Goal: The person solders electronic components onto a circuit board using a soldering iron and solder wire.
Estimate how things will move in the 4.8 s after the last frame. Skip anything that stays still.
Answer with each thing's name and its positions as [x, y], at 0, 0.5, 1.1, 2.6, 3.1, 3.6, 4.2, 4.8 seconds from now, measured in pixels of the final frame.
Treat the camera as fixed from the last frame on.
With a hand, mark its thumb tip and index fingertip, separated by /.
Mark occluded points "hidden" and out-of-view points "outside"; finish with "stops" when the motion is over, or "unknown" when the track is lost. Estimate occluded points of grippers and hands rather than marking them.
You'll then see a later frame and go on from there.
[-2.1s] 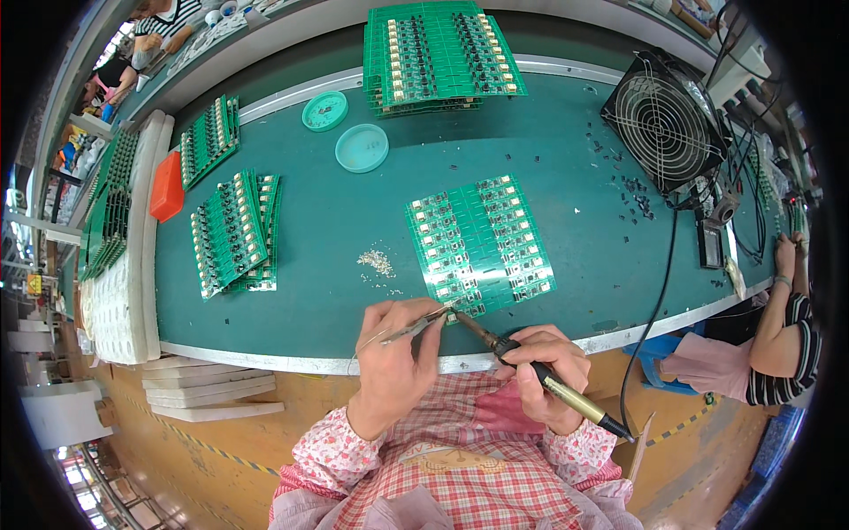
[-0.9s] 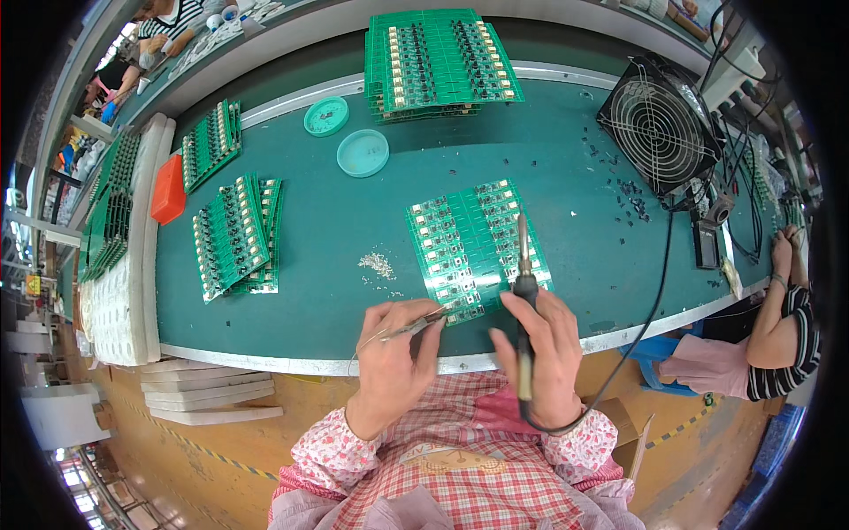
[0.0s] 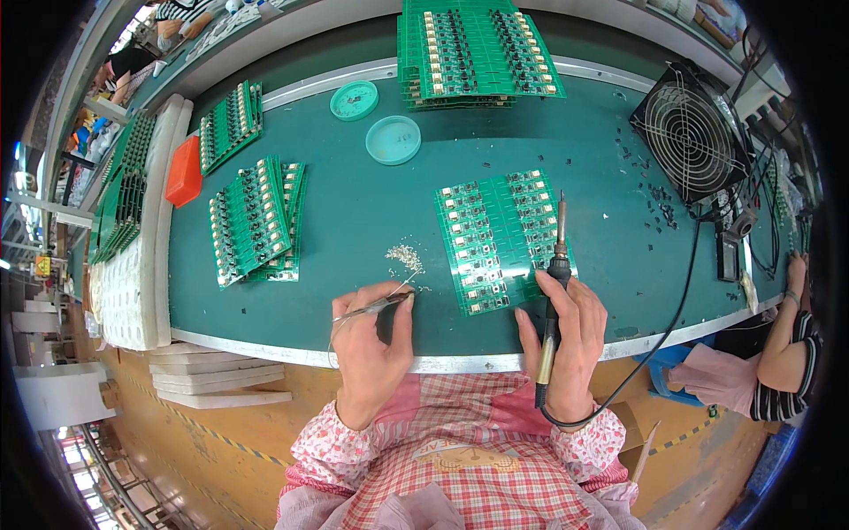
soldering iron: [554, 294] [564, 303] [575, 317] [550, 382] [545, 383] [531, 395] [571, 380] [585, 288]
metal tweezers: [373, 306] [378, 314] [428, 331] [429, 328] [431, 330] stops
thin solder wire: [342, 317] [347, 324] [389, 340] [392, 338] stops
left hand: [403, 302]/[403, 294] [408, 308]/[411, 299] [453, 327]/[457, 314] stops
right hand: [524, 317]/[543, 276] [530, 322]/[552, 286] [548, 330]/[565, 304] [531, 381]/[532, 370] [523, 384]/[524, 374] [513, 388]/[511, 379] [549, 381]/[556, 372] [556, 303]/[576, 265]

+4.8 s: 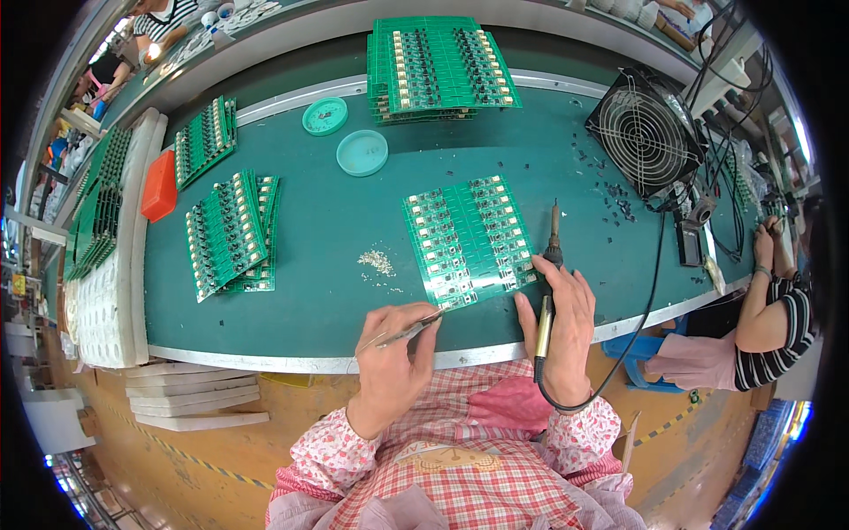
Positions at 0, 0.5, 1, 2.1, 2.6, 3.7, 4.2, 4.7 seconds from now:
soldering iron: [549, 282] [528, 376] [517, 375] [514, 376] [506, 382] [523, 384] [519, 377] [514, 377]
right hand: [523, 299]/[539, 260] [518, 379]/[510, 369] [498, 375]/[494, 367] [492, 376]/[491, 367] [488, 379]/[486, 371] [500, 382]/[499, 377] [503, 376]/[497, 367] [498, 376]/[494, 366]

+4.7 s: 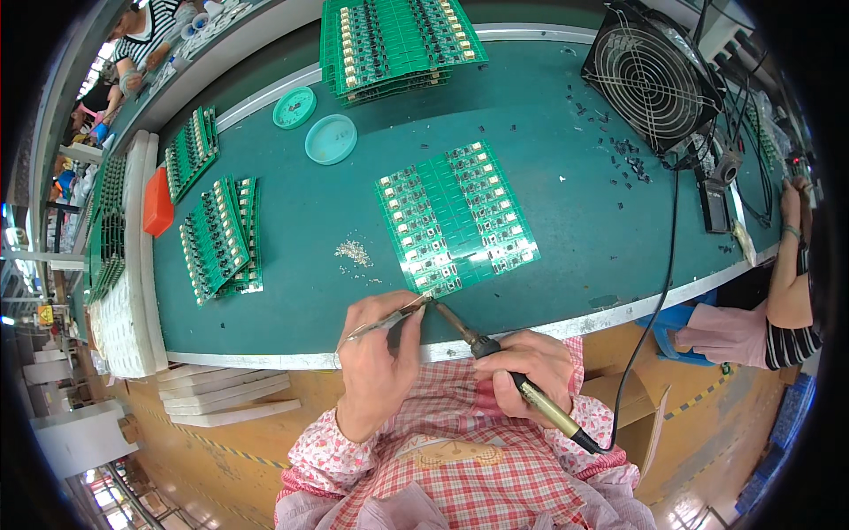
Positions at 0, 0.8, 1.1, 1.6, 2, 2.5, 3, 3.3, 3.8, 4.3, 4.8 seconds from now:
soldering iron: [508, 370] [510, 372] [515, 374] [521, 375] [520, 373] [551, 254] [598, 238] [649, 228] [464, 211] [545, 288] [535, 262]
metal tweezers: [389, 319] [390, 316] [392, 316] [388, 317] [378, 327] [382, 329] [364, 332] [318, 330] [310, 313] [324, 298] [321, 304]
thin solder wire: [356, 329] [357, 327] [357, 327] [354, 328] [348, 336] [352, 338] [338, 342] [299, 341] [291, 329] [302, 311] [299, 315]
green circuit board panel: [456, 219] [456, 219] [456, 219] [456, 219] [456, 219] [454, 219] [482, 220] [522, 276] [473, 305] [485, 301] [479, 296]
left hand: [410, 315]/[411, 300] [411, 313]/[413, 300] [412, 313]/[414, 301] [409, 314]/[408, 300] [404, 317]/[401, 303] [411, 319]/[409, 306] [400, 327]/[393, 314] [352, 323]/[339, 310] [339, 311]/[330, 303] [347, 293]/[344, 281] [345, 296]/[342, 285]
right hand: [491, 369]/[484, 358] [489, 369]/[484, 360] [491, 372]/[487, 366] [503, 372]/[498, 363] [503, 370]/[494, 363] [529, 275]/[539, 240] [558, 241]/[590, 205] [611, 242]/[633, 201] [458, 256]/[436, 234] [509, 323]/[517, 281] [507, 311]/[506, 259]

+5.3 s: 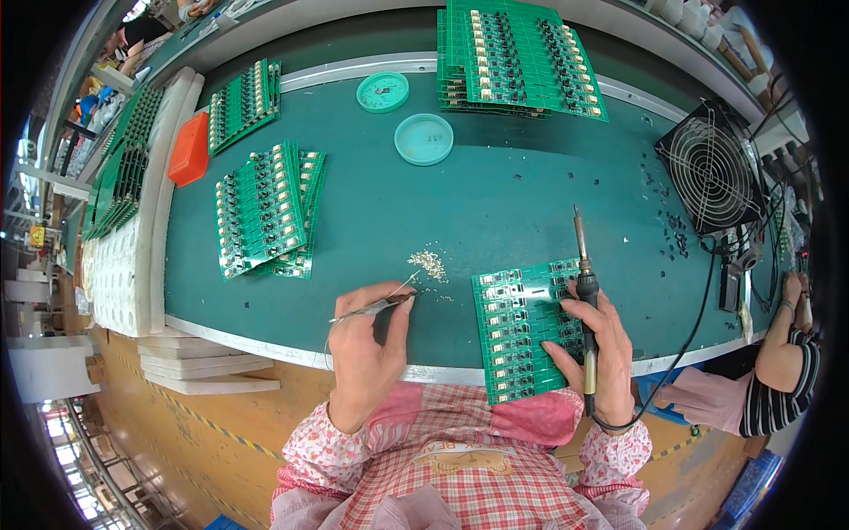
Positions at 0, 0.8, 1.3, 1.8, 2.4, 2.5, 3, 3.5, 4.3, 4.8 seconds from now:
soldering iron: [588, 307] [599, 316] [580, 335] [593, 353] [588, 352] [586, 354] [567, 350] [563, 351] [568, 349] [565, 315]
metal tweezers: [373, 307] [443, 286] [445, 294] [449, 291] [449, 290] [449, 291] [450, 291] [451, 292] [452, 288] [386, 292]
thin solder wire: [348, 313] [399, 300] [403, 303] [405, 300] [405, 300] [405, 302] [406, 301] [405, 303] [407, 298] [359, 300]
left hand: [400, 304]/[402, 296] [462, 294]/[467, 286] [465, 295]/[468, 290] [466, 295]/[470, 290] [466, 295]/[470, 285] [466, 296]/[471, 286] [467, 296]/[472, 288] [467, 297]/[472, 285] [468, 292]/[469, 291] [419, 297]/[422, 283]
right hand: [550, 346]/[567, 303] [563, 335]/[582, 305] [556, 340]/[570, 321] [562, 355]/[582, 337] [558, 356]/[574, 340] [558, 356]/[573, 341] [541, 345]/[547, 330] [535, 349]/[542, 336] [542, 359]/[553, 340] [535, 338]/[555, 302]

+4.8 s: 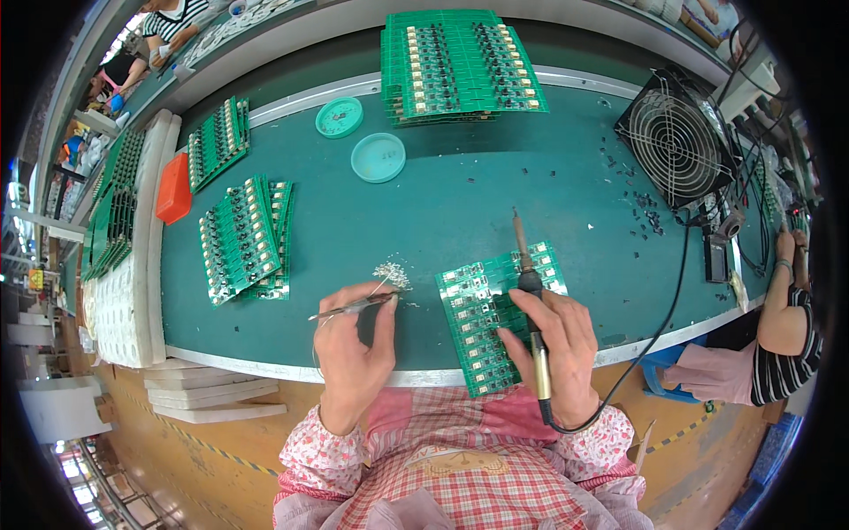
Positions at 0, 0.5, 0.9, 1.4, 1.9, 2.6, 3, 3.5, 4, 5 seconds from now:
soldering iron: [533, 307] [545, 313] [545, 314] [546, 314] [545, 318] [553, 355] [552, 355] [541, 348] [531, 357] [565, 343]
metal tweezers: [356, 305] [362, 321] [365, 322] [398, 310] [414, 309] stops
thin solder wire: [332, 314] [335, 331] [338, 330] [364, 323] [376, 321] stops
left hand: [389, 307]/[388, 293] [387, 319]/[390, 309] [387, 316]/[389, 306] [424, 310]/[427, 299] [435, 307]/[440, 300] stops
right hand: [508, 334]/[518, 296] [518, 331]/[531, 298] [520, 331]/[532, 299] [520, 332]/[534, 301] [520, 334]/[531, 304] [530, 365]/[537, 344] [527, 363]/[534, 343] [523, 341]/[523, 333] [508, 354]/[506, 339] [534, 342]/[539, 322]

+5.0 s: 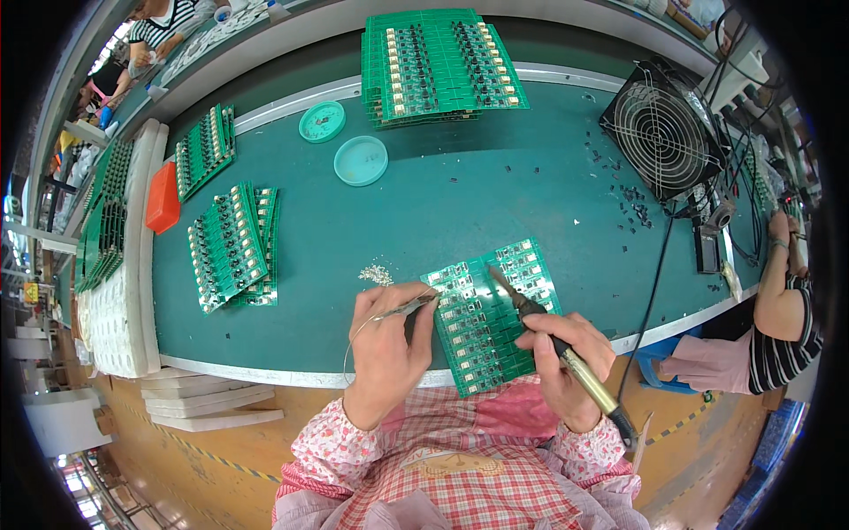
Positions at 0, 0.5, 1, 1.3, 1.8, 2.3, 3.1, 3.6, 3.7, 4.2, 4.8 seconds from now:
soldering iron: [554, 341] [530, 324] [544, 342] [544, 340] [544, 339] [546, 341] [546, 348] [549, 371] [548, 370] [545, 369] [532, 359]
metal tweezers: [405, 306] [367, 316] [364, 326] [364, 324] [366, 323] [375, 316] [411, 321] stops
thin solder wire: [366, 321] [339, 327] [336, 339] [336, 337] [335, 334] [340, 328] [373, 333] stops
left hand: [427, 306]/[430, 301] [395, 313]/[397, 300] [390, 324]/[390, 312] [386, 322]/[388, 310] [389, 319]/[391, 309] [399, 317]/[403, 308] [430, 320]/[431, 309] stops
right hand: [523, 340]/[527, 319] [509, 339]/[516, 309] [523, 344]/[527, 330] [523, 344]/[526, 331] [524, 343]/[527, 330] [526, 344]/[531, 331] [524, 350]/[530, 335] [527, 380]/[533, 362] [526, 378]/[531, 360] [521, 371]/[525, 357] [505, 358]/[507, 345]

